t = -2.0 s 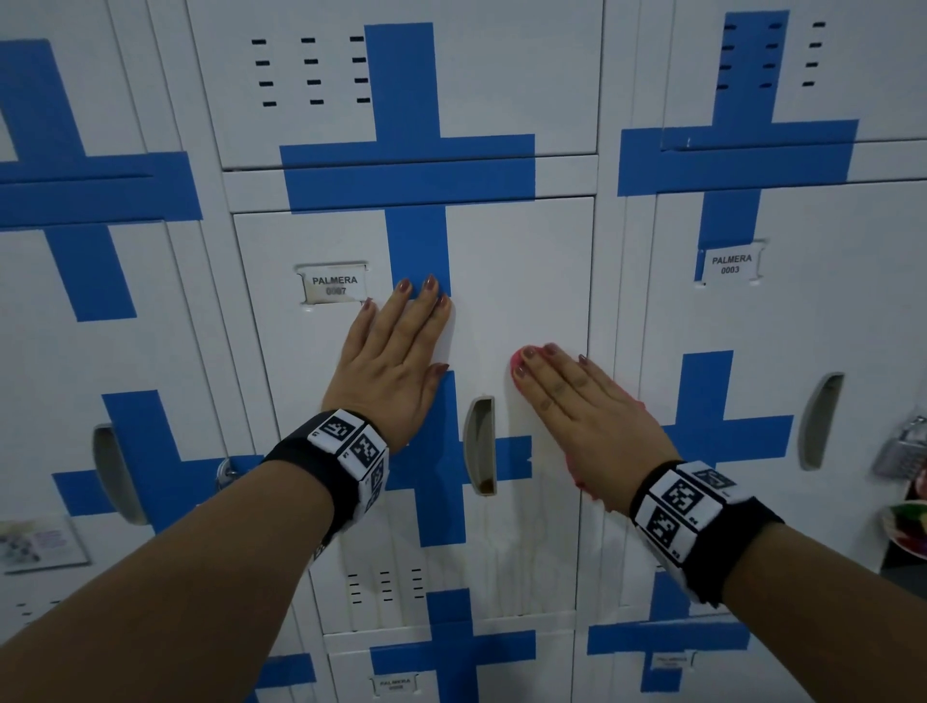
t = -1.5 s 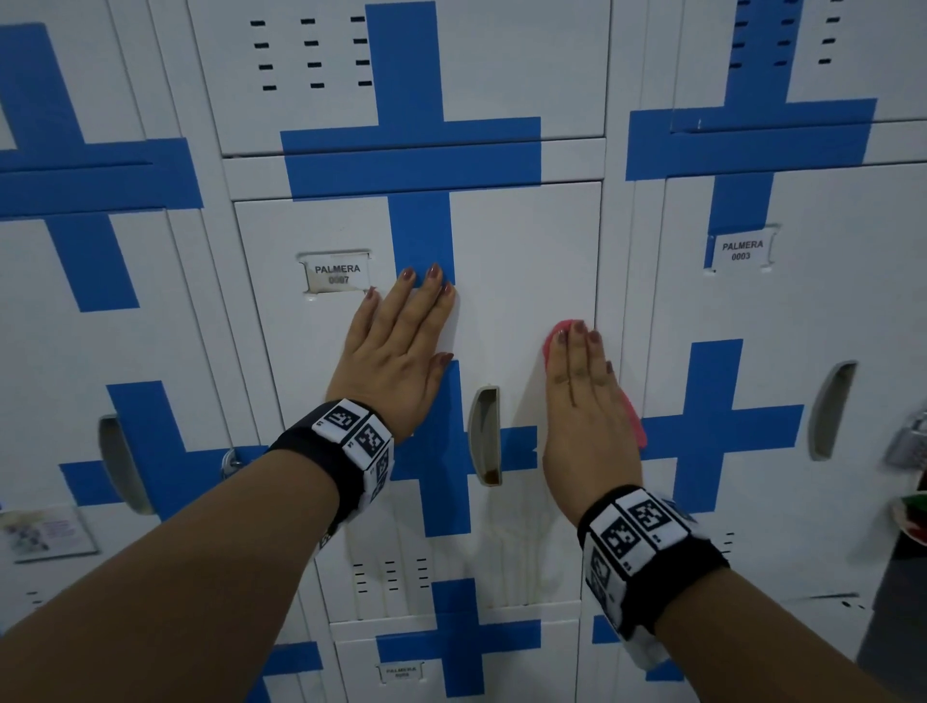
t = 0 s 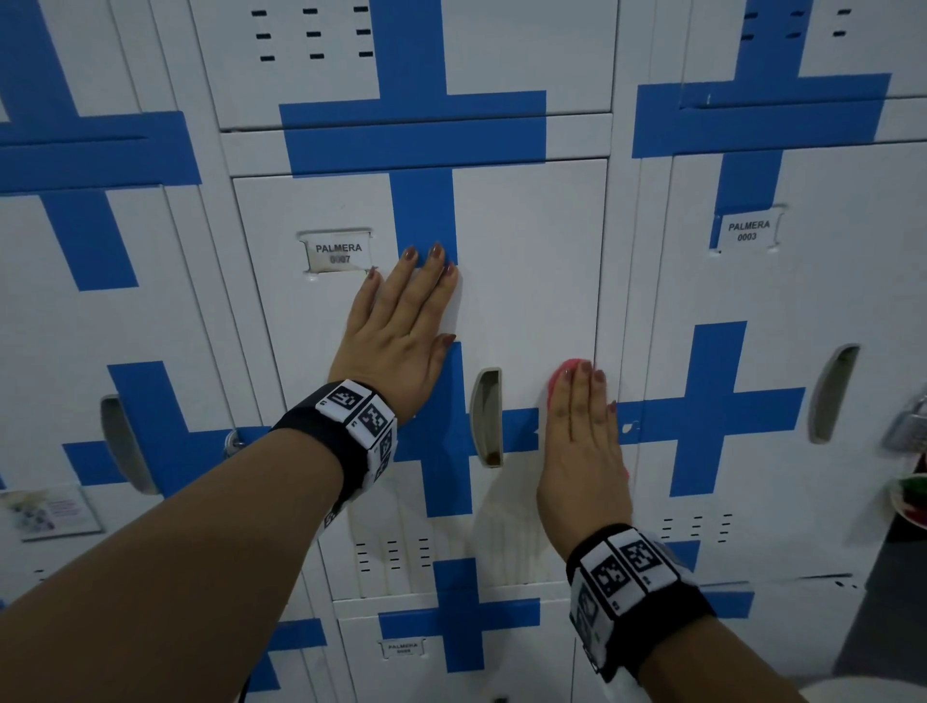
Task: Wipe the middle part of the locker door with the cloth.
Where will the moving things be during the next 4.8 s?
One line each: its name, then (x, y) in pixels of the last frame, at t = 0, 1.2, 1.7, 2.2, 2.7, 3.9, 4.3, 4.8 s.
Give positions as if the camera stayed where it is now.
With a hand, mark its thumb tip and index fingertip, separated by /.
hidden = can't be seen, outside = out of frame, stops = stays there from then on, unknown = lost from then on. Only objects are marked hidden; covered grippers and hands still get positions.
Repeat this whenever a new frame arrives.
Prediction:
pink cloth: (577, 399) (560, 467) (580, 479) (578, 485) (570, 480) (532, 407) (533, 394) (526, 405)
left hand: (445, 329)/(442, 262) (444, 327)/(441, 263) (445, 328)/(441, 264) (444, 327)/(441, 263) (444, 328)/(440, 264) (440, 329)/(442, 266) (425, 335)/(434, 271) (350, 361)/(328, 291)
right hand: (573, 449)/(571, 372) (548, 492)/(523, 428) (548, 523)/(545, 435) (576, 520)/(542, 445) (546, 530)/(527, 438) (534, 416)/(533, 324) (511, 429)/(471, 358) (522, 429)/(529, 321)

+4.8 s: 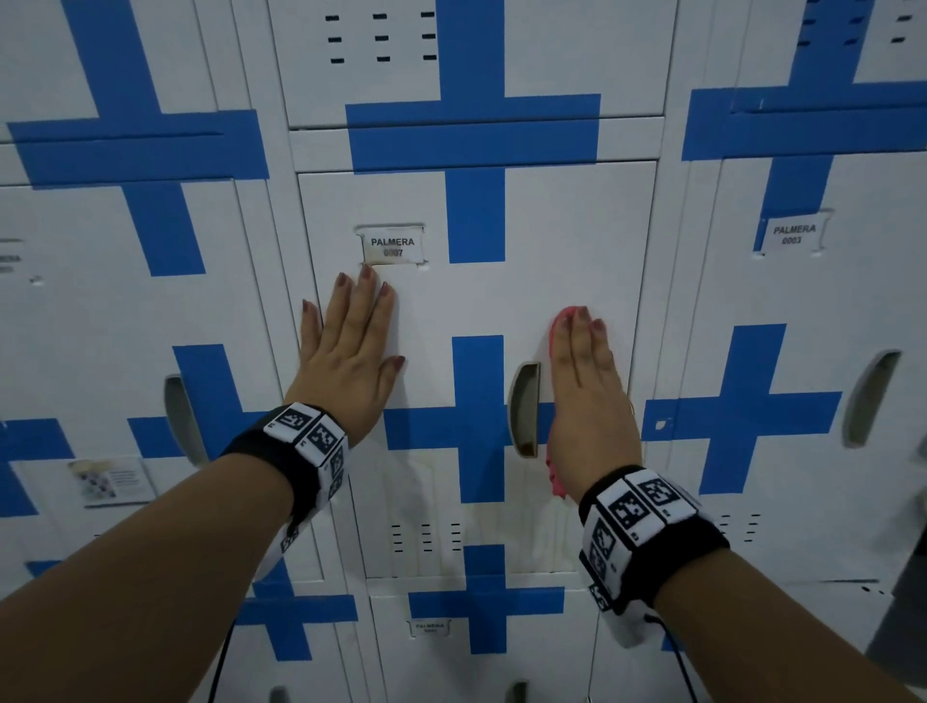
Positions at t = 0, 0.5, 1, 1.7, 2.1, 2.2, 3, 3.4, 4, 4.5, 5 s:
pink cloth: (565, 399) (574, 423) (567, 439) (554, 433) (567, 460) (568, 474) (549, 517) (519, 493) (530, 425) (524, 438) (521, 455)
right hand: (558, 421)/(572, 317) (576, 438)/(595, 339) (572, 479)/(551, 403) (567, 441)/(552, 355) (571, 498)/(547, 419) (562, 523)/(545, 431) (564, 449)/(542, 445) (558, 438)/(535, 428) (515, 426)/(533, 371) (521, 447)/(528, 383) (520, 448)/(521, 388)

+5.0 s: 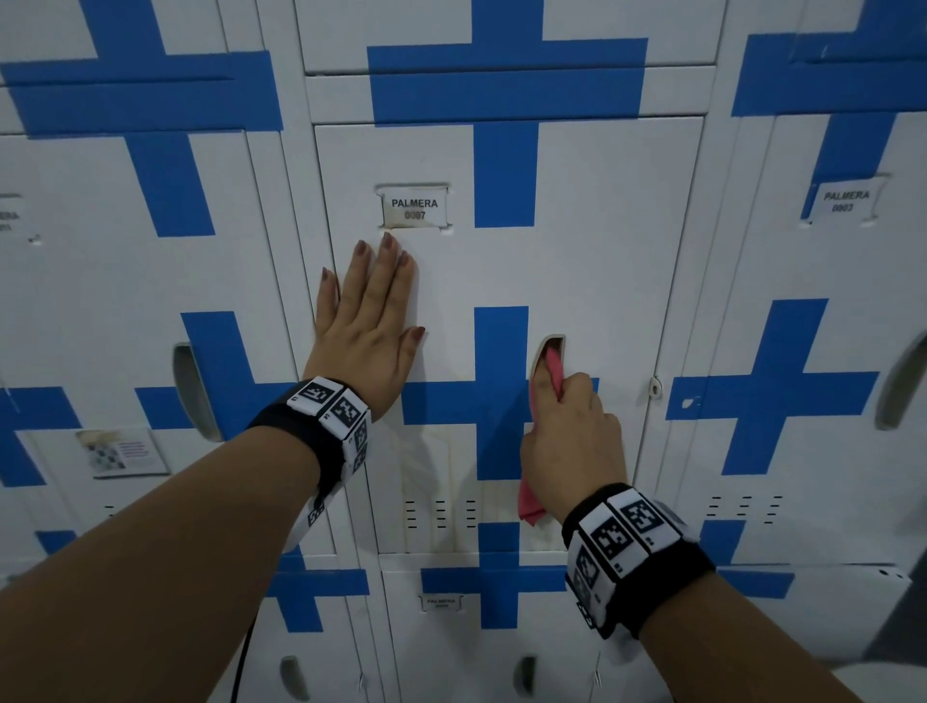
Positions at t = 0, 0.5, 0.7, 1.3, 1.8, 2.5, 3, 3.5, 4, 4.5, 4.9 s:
pink cloth: (542, 432) (550, 450) (554, 460) (557, 495) (554, 531) (556, 514) (536, 442) (536, 494) (556, 526) (543, 488) (527, 453)
right hand: (540, 425)/(542, 364) (561, 448)/(540, 378) (559, 450)/(539, 384) (551, 460)/(540, 410) (541, 446)/(541, 434) (546, 455)/(542, 419) (541, 416)/(546, 351) (535, 454)/(537, 384) (545, 448)/(543, 440) (542, 444)/(540, 384) (531, 420)/(539, 353)

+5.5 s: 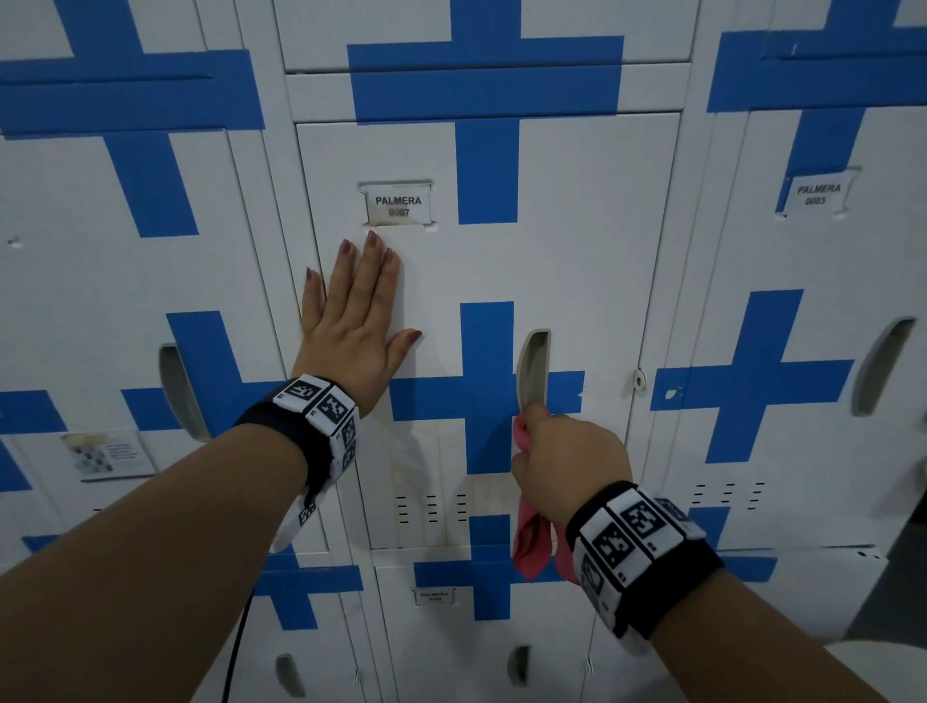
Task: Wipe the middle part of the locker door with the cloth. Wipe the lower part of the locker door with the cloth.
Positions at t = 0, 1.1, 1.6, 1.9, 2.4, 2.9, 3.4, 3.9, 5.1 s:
pink cloth: (533, 515) (538, 395) (549, 409) (554, 425) (530, 340) (517, 379) (522, 471) (512, 482) (382, 409)
left hand: (411, 325)/(383, 254) (412, 324)/(384, 253) (412, 326)/(384, 255) (411, 325)/(386, 254) (411, 324)/(384, 254) (410, 325)/(382, 253) (410, 325)/(384, 253) (510, 434)/(453, 364) (386, 391)/(366, 324)
right hand: (527, 440)/(529, 422) (534, 398)/(544, 315) (542, 430)/(503, 366) (542, 444)/(489, 391) (541, 318)/(553, 235) (514, 402)/(467, 332) (505, 406)/(460, 380) (497, 393)/(495, 387) (552, 347)/(572, 284)

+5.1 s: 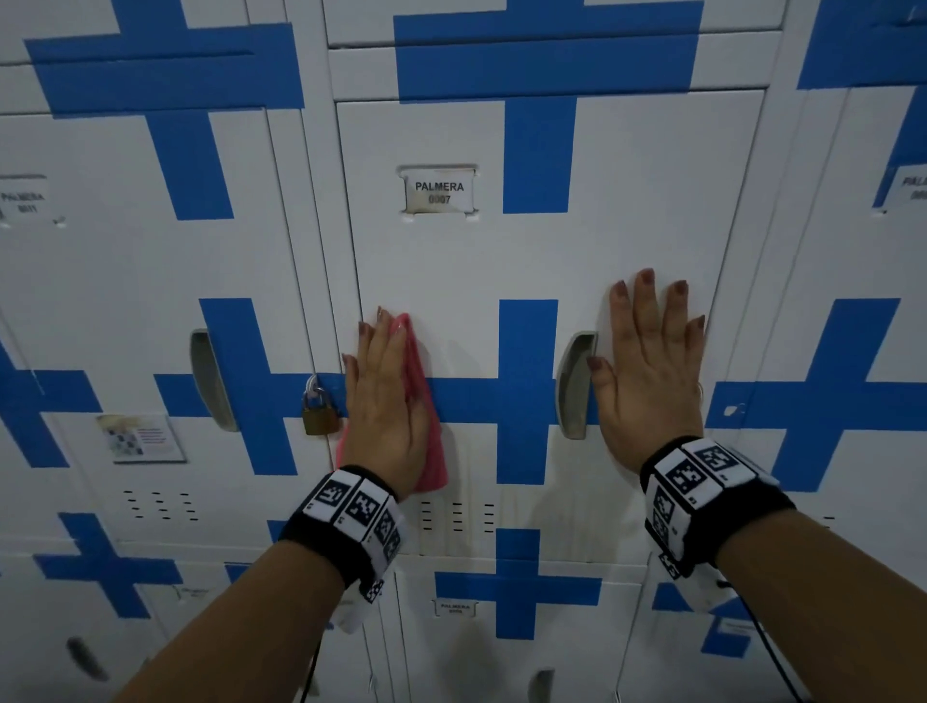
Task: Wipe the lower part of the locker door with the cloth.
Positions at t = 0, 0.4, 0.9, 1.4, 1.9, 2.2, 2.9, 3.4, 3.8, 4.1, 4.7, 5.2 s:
pink cloth: (411, 409) (408, 412) (412, 432) (395, 422) (394, 421) (395, 414) (405, 428) (411, 431) (407, 450) (411, 442) (402, 475) (394, 461)
left hand: (416, 390)/(398, 318) (414, 394)/(402, 336) (432, 462)/(433, 367) (425, 404)/(414, 349) (405, 458)/(439, 360) (410, 434)/(455, 358) (422, 448)/(460, 376) (425, 449)/(487, 391) (423, 471)/(495, 443) (421, 462)/(465, 386) (408, 524)/(482, 462) (418, 507)/(431, 406)

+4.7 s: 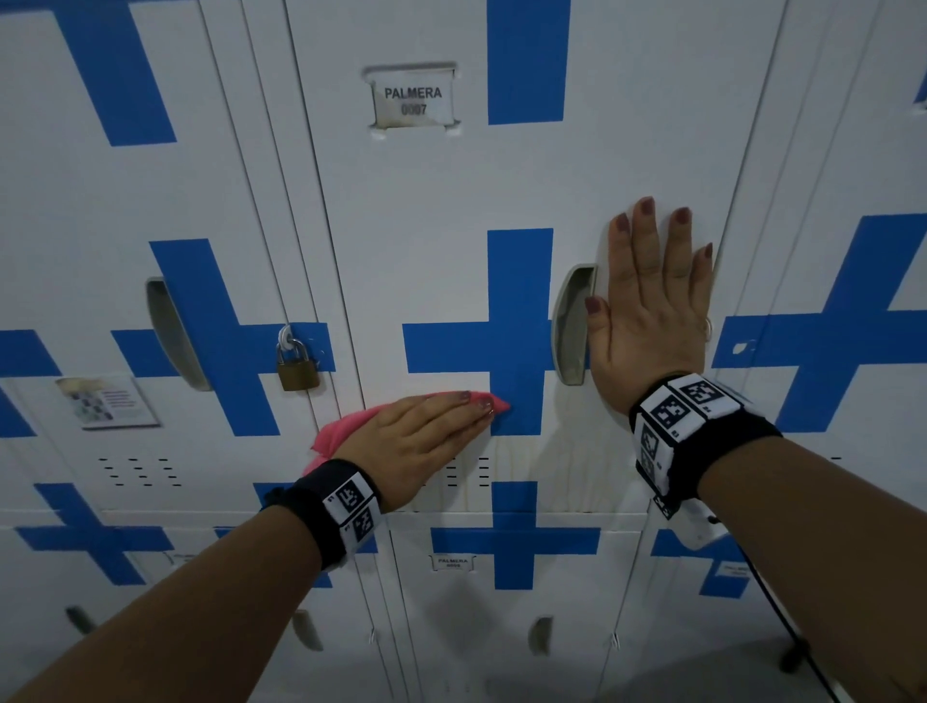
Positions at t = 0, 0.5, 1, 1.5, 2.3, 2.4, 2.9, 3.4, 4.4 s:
pink cloth: (391, 431) (381, 416) (384, 459) (393, 427) (378, 438) (380, 440) (392, 483) (383, 457) (383, 482)
left hand: (400, 481)/(475, 414) (409, 463)/(418, 356) (402, 492)/(461, 420) (409, 479)/(446, 381) (402, 484)/(432, 382) (402, 479)/(430, 381) (409, 508)/(465, 444) (406, 486)/(447, 409) (414, 498)/(453, 451)
right hand: (596, 292)/(625, 213) (596, 291)/(625, 211) (598, 290)/(626, 213) (597, 291)/(626, 213) (576, 371)/(604, 299) (574, 371)/(603, 298) stops

